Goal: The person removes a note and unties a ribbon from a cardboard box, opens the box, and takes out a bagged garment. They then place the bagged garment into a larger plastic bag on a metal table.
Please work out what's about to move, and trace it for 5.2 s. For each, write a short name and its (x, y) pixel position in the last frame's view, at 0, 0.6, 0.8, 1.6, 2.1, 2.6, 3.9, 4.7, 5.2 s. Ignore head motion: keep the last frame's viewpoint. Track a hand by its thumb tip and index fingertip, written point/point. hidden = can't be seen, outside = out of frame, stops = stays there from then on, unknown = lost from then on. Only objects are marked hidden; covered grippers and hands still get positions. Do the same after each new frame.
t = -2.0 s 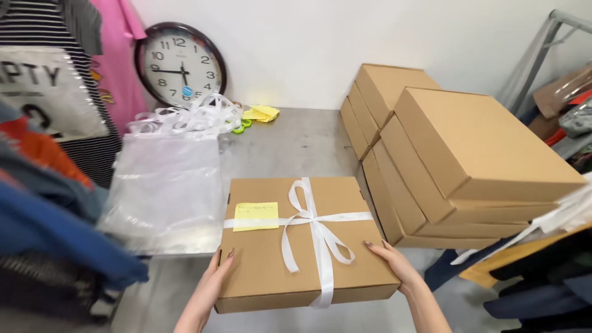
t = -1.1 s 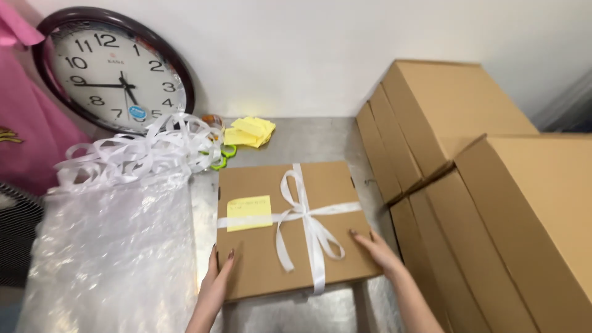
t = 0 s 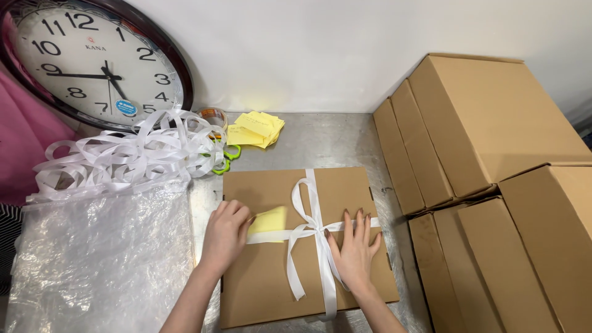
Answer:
yellow handwritten note: (266, 223) (296, 213) (280, 197) (263, 124) (252, 127) stops
long white ribbon: (317, 229) (317, 229) (317, 229) (317, 229) (317, 229) (316, 227) (306, 233) (313, 235) (307, 235)
left hand: (249, 217)/(245, 223) (270, 203)/(264, 215) (258, 197)/(251, 208) (216, 189)/(218, 186) (225, 201)/(227, 200) (295, 251)/(281, 257) (236, 261)/(219, 241) (286, 251)/(279, 238) (280, 242)/(278, 242)
right hand: (330, 234)/(346, 214) (323, 208)/(315, 202) (312, 182)/(308, 191) (275, 117)/(286, 126) (278, 123)/(286, 116) (340, 236)/(343, 234) (307, 259)/(327, 256) (383, 327)/(379, 311) (325, 240)/(330, 242)

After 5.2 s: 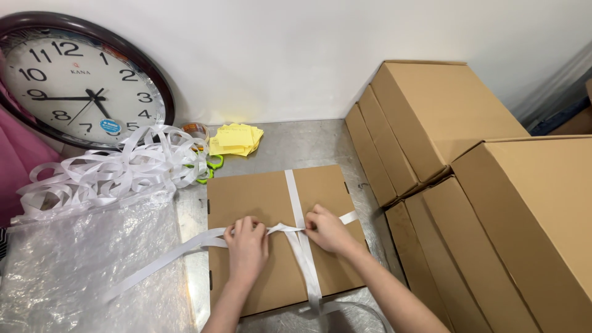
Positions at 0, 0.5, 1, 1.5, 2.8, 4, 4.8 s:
long white ribbon: (290, 228) (296, 214) (294, 211) (295, 218) (288, 218) (293, 222) (290, 225)
left hand: (264, 234)/(263, 234) (104, 252)/(102, 253) (138, 248)/(110, 251) (237, 241)/(209, 226) (237, 239)/(212, 226) stops
right hand: (307, 230)/(312, 231) (396, 154)/(395, 162) (312, 215)/(319, 217) (291, 230)/(296, 227) (281, 240)/(290, 229) (286, 246)/(302, 237) (292, 250)/(293, 253)

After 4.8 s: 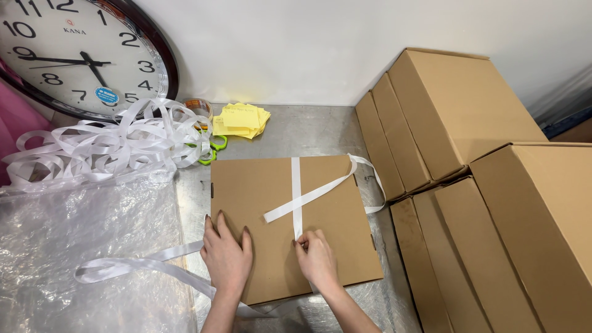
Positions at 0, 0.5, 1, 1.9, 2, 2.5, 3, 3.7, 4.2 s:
long white ribbon: (298, 217) (304, 222) (312, 220) (370, 199) (375, 194) (376, 175) (368, 141) (342, 146) (346, 135)
right hand: (298, 243)/(299, 246) (307, 266)/(315, 251) (320, 254)/(324, 249) (409, 233)/(404, 234) (420, 224)/(410, 227) (394, 179)/(391, 185) (391, 132)/(392, 135) (341, 159)/(348, 166) (356, 113)/(357, 109)

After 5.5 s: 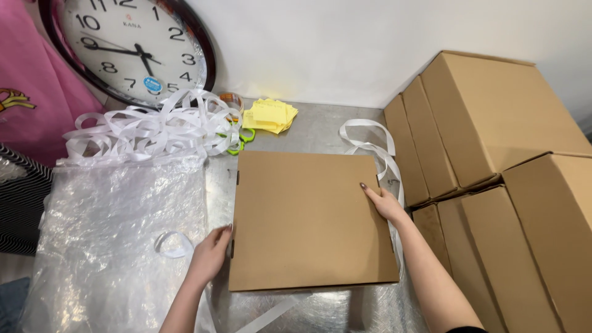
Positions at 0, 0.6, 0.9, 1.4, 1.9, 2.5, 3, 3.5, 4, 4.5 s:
brown cardboard box: (312, 220) (312, 222) (312, 196) (312, 187) (315, 233) (314, 226) (329, 214) (336, 209) (318, 205) (323, 203)
left hand: (229, 230)/(230, 227) (249, 171)/(238, 185) (227, 154)/(220, 150) (175, 206)/(193, 174) (219, 233)/(209, 216) (241, 241)/(239, 238) (280, 242)/(253, 233) (255, 201)/(253, 215) (289, 275)/(287, 288) (250, 160)/(236, 152)
right hand: (362, 185)/(366, 189) (358, 171)/(368, 184) (389, 134)/(393, 152) (442, 182)/(410, 159) (440, 214)/(411, 197) (430, 223)/(413, 222) (381, 232)/(400, 237) (378, 238)/(386, 233) (368, 186)/(384, 171) (351, 252)/(389, 248)

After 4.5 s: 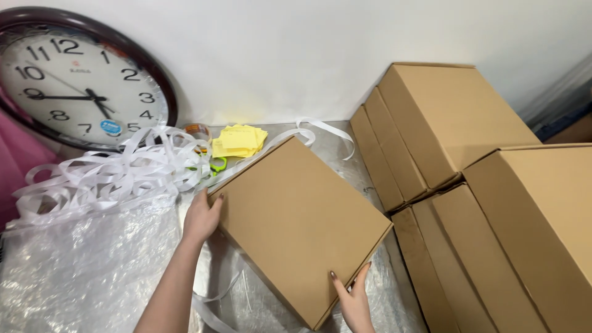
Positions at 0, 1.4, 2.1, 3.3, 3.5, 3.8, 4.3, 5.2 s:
brown cardboard box: (301, 227) (291, 215) (294, 218) (306, 216) (309, 200) (307, 179) (294, 151) (323, 150)
bagged pastel tie-dye garment: hidden hidden hidden hidden (285, 227) (285, 227) (285, 227) (312, 226)
left hand: (220, 194)/(206, 187) (229, 269)/(219, 280) (222, 270)/(221, 278) (234, 260)/(223, 292) (231, 183)/(204, 152) (240, 152)/(207, 132) (222, 119)/(222, 129) (285, 191)/(274, 179)
right hand: (335, 273)/(371, 261) (371, 250)/(378, 252) (372, 244)/(375, 249) (419, 223)/(403, 221) (450, 148)/(443, 137) (362, 144)/(406, 120) (379, 111)/(378, 122) (348, 187)/(364, 174)

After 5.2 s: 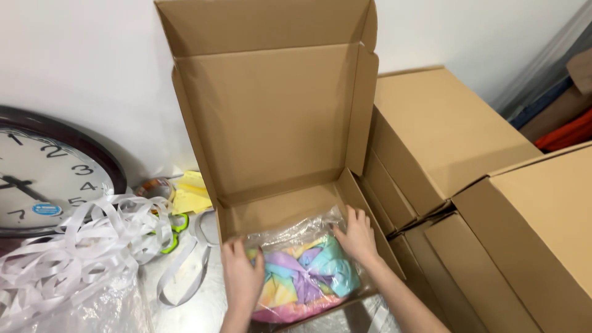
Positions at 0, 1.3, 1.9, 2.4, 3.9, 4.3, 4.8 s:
brown cardboard box: (287, 190) (287, 190) (287, 190) (287, 190) (280, 201) (296, 270) (297, 290)
bagged pastel tie-dye garment: (299, 276) (316, 288) outside outside hidden hidden outside
left hand: (258, 250)/(244, 237) (246, 294)/(224, 264) outside outside (195, 193)/(197, 199) (210, 297)/(198, 286) outside
right hand: (331, 226)/(347, 206) (362, 267)/(358, 257) (182, 323)/(183, 321) outside (361, 147)/(360, 149) (379, 243)/(386, 242) (415, 327)/(427, 302)

